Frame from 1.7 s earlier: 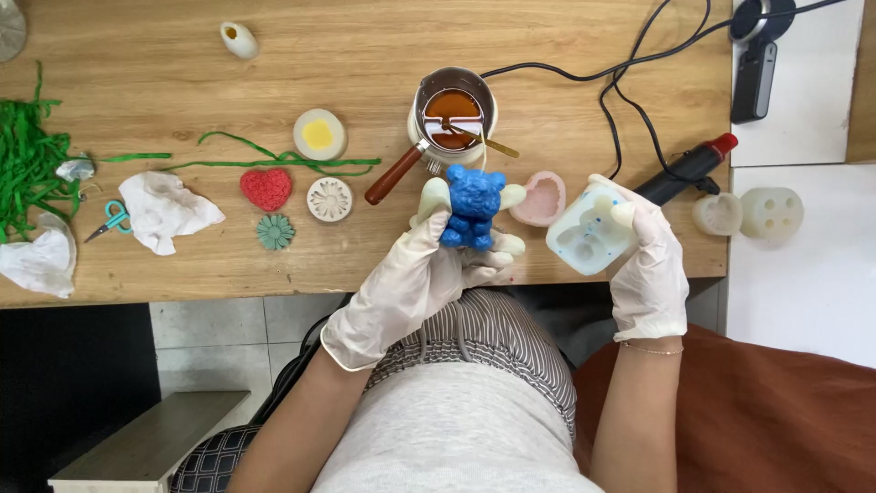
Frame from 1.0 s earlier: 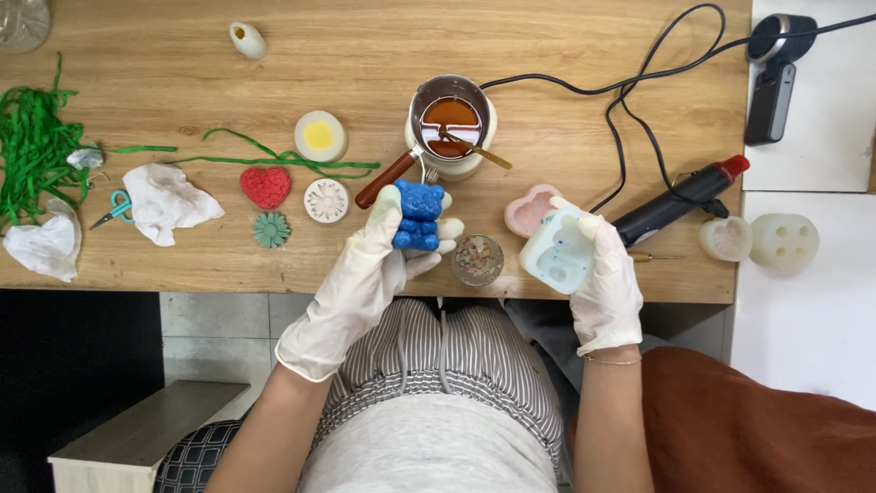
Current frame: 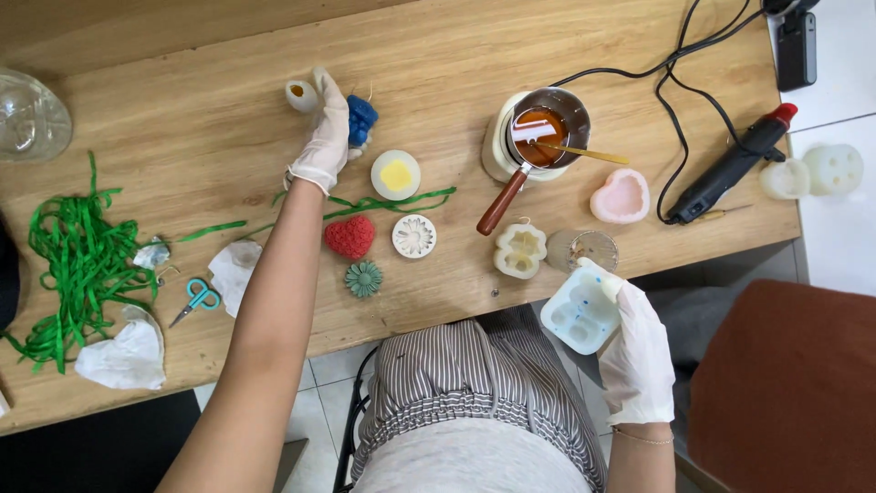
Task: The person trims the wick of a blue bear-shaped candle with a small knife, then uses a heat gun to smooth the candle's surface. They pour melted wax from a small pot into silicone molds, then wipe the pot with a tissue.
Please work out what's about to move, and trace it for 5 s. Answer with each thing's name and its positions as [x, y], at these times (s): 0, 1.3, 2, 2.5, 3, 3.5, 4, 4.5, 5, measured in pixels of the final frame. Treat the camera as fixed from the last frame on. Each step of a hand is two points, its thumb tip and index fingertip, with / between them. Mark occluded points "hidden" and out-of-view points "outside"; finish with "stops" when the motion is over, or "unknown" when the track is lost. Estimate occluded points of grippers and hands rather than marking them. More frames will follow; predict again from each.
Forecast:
blue bear-shaped candle: [359, 120] [433, 139] [433, 139] [433, 139] [433, 139] [433, 139] [433, 139] [433, 139] hidden
light blue silicone mold: [583, 310] [575, 291] [629, 283] [630, 285] [638, 288] [639, 289] [642, 289] [642, 290] [478, 310]
awl with a wooden handle: [717, 214] [712, 224] [715, 310] [683, 314] [677, 313] [678, 314] [677, 316] [685, 315] [724, 313]
left hand: [320, 70]/[365, 118] [564, 259]/[571, 262] [626, 247]/[617, 242] [632, 246]/[623, 252] [642, 243]/[630, 257] [643, 245]/[629, 263] [647, 244]/[632, 260] [648, 246]/[632, 258] [491, 299]/[458, 293]
right hand: [625, 284]/[594, 270] [720, 243]/[731, 216] [760, 306]/[736, 289] [726, 307]/[710, 295] [720, 303]/[713, 300] [725, 307]/[720, 302] [723, 306]/[711, 298] [733, 303]/[725, 305] [747, 291]/[713, 288]

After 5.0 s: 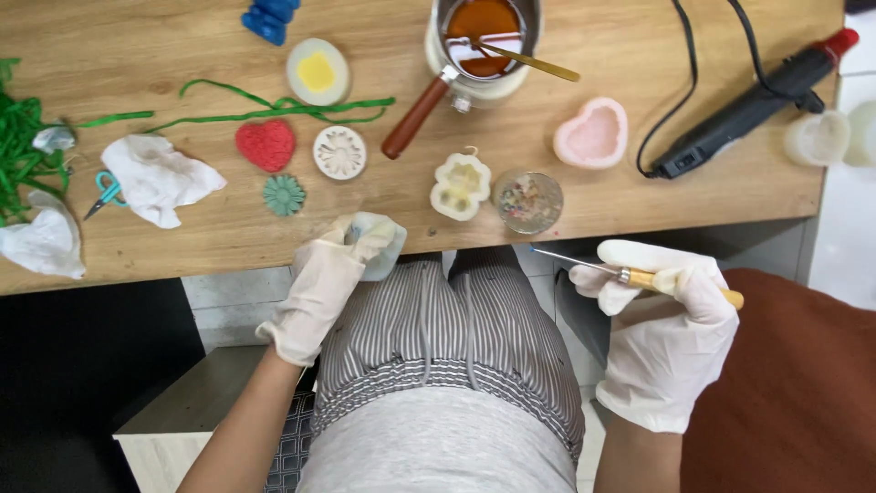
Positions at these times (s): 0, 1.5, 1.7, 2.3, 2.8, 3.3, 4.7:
blue bear-shaped candle: hidden [268, 86] [282, 126] [346, 150] [328, 150] stops
awl with a wooden handle: [639, 278] [415, 277] [421, 302] [395, 302] [428, 301] [418, 298] [397, 303]
left hand: [388, 234]/[360, 223] [301, 120]/[176, 44] [325, 163]/[192, 85] [371, 201]/[283, 123] [364, 181]/[252, 117] [361, 179]/[288, 108] [364, 207]/[259, 108]
right hand: [646, 258]/[616, 249] [421, 292]/[426, 256] [417, 309]/[428, 272] [385, 314]/[391, 296] [407, 283]/[420, 240] [394, 279]/[405, 245] [364, 299]/[384, 275]

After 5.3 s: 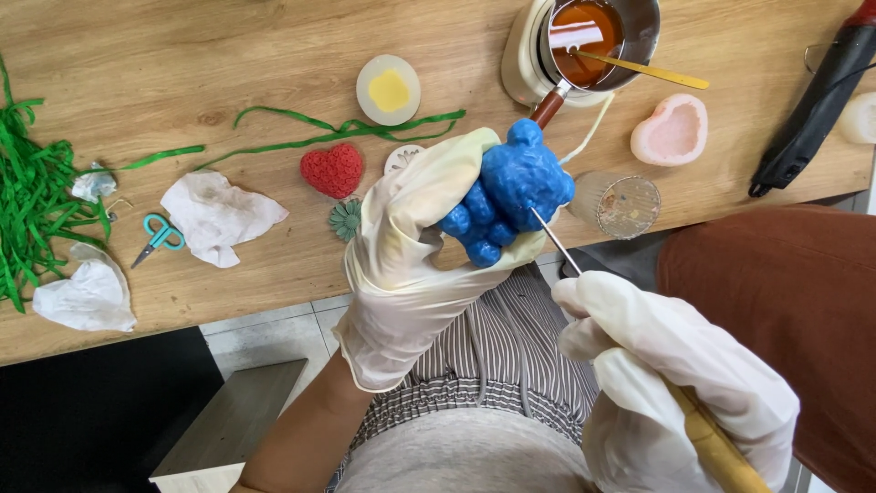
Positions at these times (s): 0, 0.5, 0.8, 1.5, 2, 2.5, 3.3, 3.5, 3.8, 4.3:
blue bear-shaped candle: [511, 190] [516, 185] [541, 198] [567, 220] [570, 222] [592, 218] [650, 230] [638, 236] [636, 229] [629, 229]
awl with a wooden handle: [650, 359] [766, 318] [769, 304] [765, 314] [863, 337] [682, 199] [752, 232] [747, 226] [746, 228] [737, 235]
left hand: [558, 246]/[511, 183] [559, 222]/[515, 172] [571, 235]/[534, 148] [590, 265]/[559, 191] [617, 263]/[589, 203] [627, 311]/[563, 187] [607, 237]/[588, 187] [616, 234]/[599, 193] [600, 224]/[576, 195] [598, 226]/[567, 201]
right hand: [615, 336]/[593, 304] [750, 350]/[677, 349] [616, 228]/[667, 268] [561, 251]/[589, 270] [629, 244]/[734, 276] [665, 209]/[679, 160] [676, 244]/[734, 190] [709, 240]/[743, 184] [677, 239]/[737, 185] [638, 243]/[726, 199]

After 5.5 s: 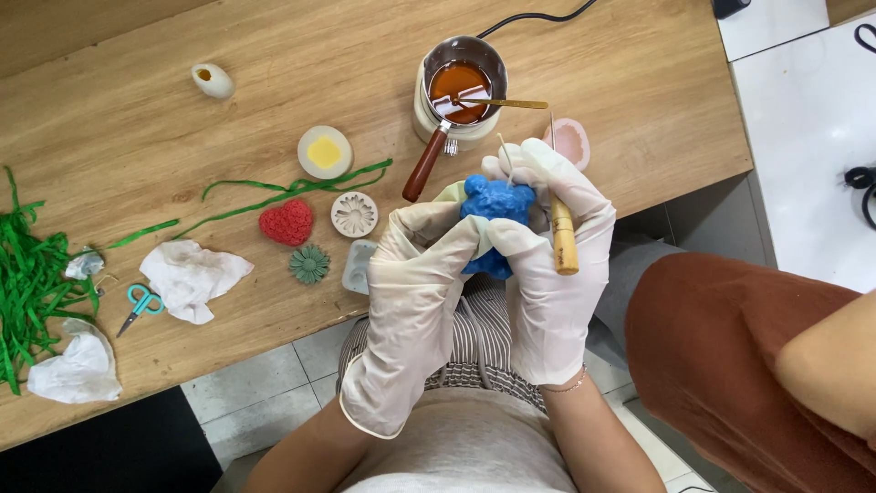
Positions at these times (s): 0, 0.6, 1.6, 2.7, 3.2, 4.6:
blue bear-shaped candle: [494, 219] [500, 228] [494, 214] [423, 197] [318, 146] [257, 134]
awl with a wooden handle: [558, 200] [634, 219] [597, 217] [660, 195] [573, 212] [625, 269]
left hand: [469, 223]/[459, 205] [475, 214]/[485, 205] [480, 220]/[467, 196] [339, 167]/[433, 153] [361, 166]/[326, 116] [263, 148]/[234, 144]
right hand: [494, 227]/[539, 169] [556, 210]/[606, 193] [502, 226]/[520, 217] [640, 209]/[662, 160] [568, 204]/[560, 170] [641, 265]/[608, 247]

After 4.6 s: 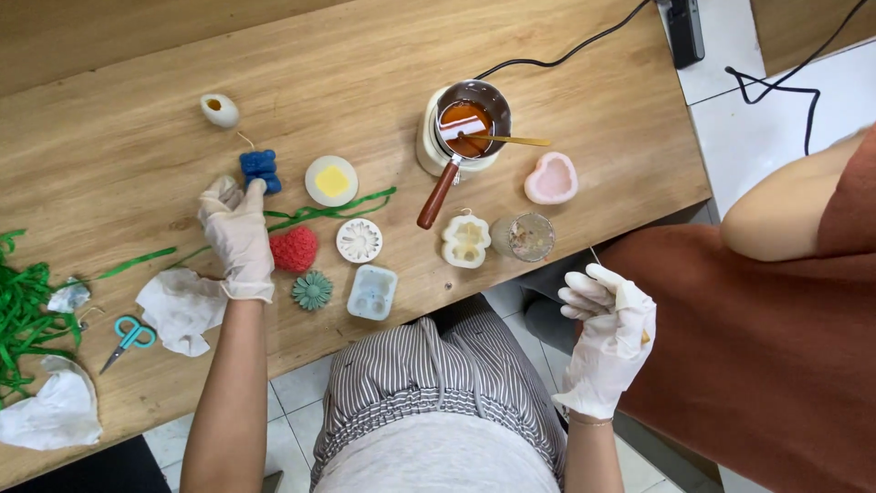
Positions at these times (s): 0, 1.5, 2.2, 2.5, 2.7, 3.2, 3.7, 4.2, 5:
light blue silicone mold: [372, 292] [451, 304] [495, 283] [505, 280] [510, 273] [498, 268] [506, 253] [497, 263] [493, 257]
awl with a wooden handle: [619, 294] [592, 212] [571, 193] stops
left hand: [261, 183]/[230, 179] [445, 310]/[435, 278] [485, 282]/[470, 242] [507, 277]/[489, 240] [504, 273]/[488, 231] [495, 267]/[476, 229] [496, 260]/[468, 215] [494, 259]/[484, 232] [499, 252]/[486, 225]
right hand: [632, 290]/[600, 274] [579, 211]/[589, 197] [496, 266]/[494, 231] [502, 253]/[497, 234] [515, 231]/[515, 235] [515, 239]/[515, 233] [526, 247]/[523, 229] [484, 283]/[495, 277] [483, 279]/[495, 269]

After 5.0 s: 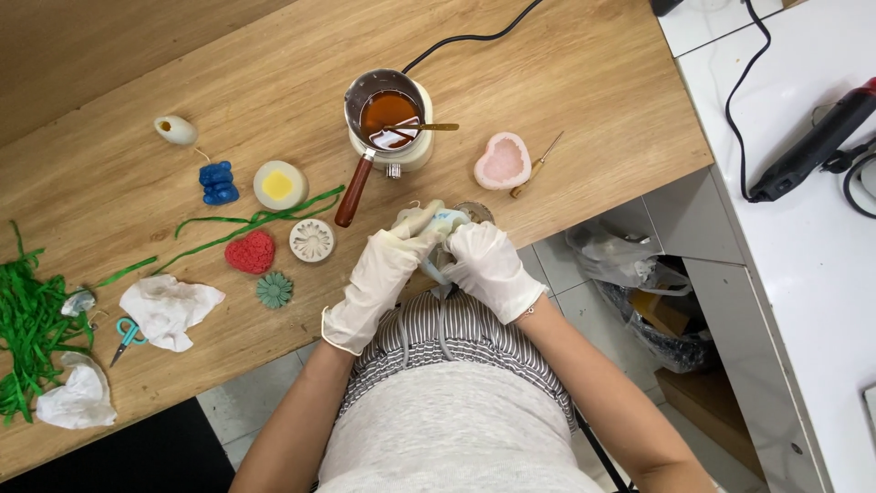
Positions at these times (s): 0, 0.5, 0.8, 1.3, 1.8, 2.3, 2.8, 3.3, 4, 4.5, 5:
light blue silicone mold: [442, 240] [434, 232] [431, 225] [439, 215] [423, 240] [366, 284] [288, 302] [316, 294] [435, 253] [449, 242] [441, 239]
awl with a wooden handle: [537, 166] [537, 166] [537, 166] [537, 166] [537, 166] [537, 166] [537, 166] [537, 166] [537, 166] [553, 171] [584, 157]
left hand: [441, 234]/[437, 206] [418, 229]/[421, 184] [446, 231]/[413, 180] [455, 225]/[409, 175] [421, 235]/[409, 214] [354, 275]/[358, 261] [280, 319]/[279, 297] [287, 294]/[313, 276] [442, 270]/[438, 216] [465, 255]/[451, 223] [459, 254]/[442, 220]
right hand: [444, 262]/[457, 251] [483, 233]/[481, 216] [458, 239]/[460, 224] [473, 223]/[481, 222] [503, 238]/[510, 235] [494, 253]/[489, 213] [487, 218]/[493, 225] [490, 218]/[500, 236] [454, 258]/[455, 228] [530, 187]/[519, 199] [580, 166]/[572, 166]

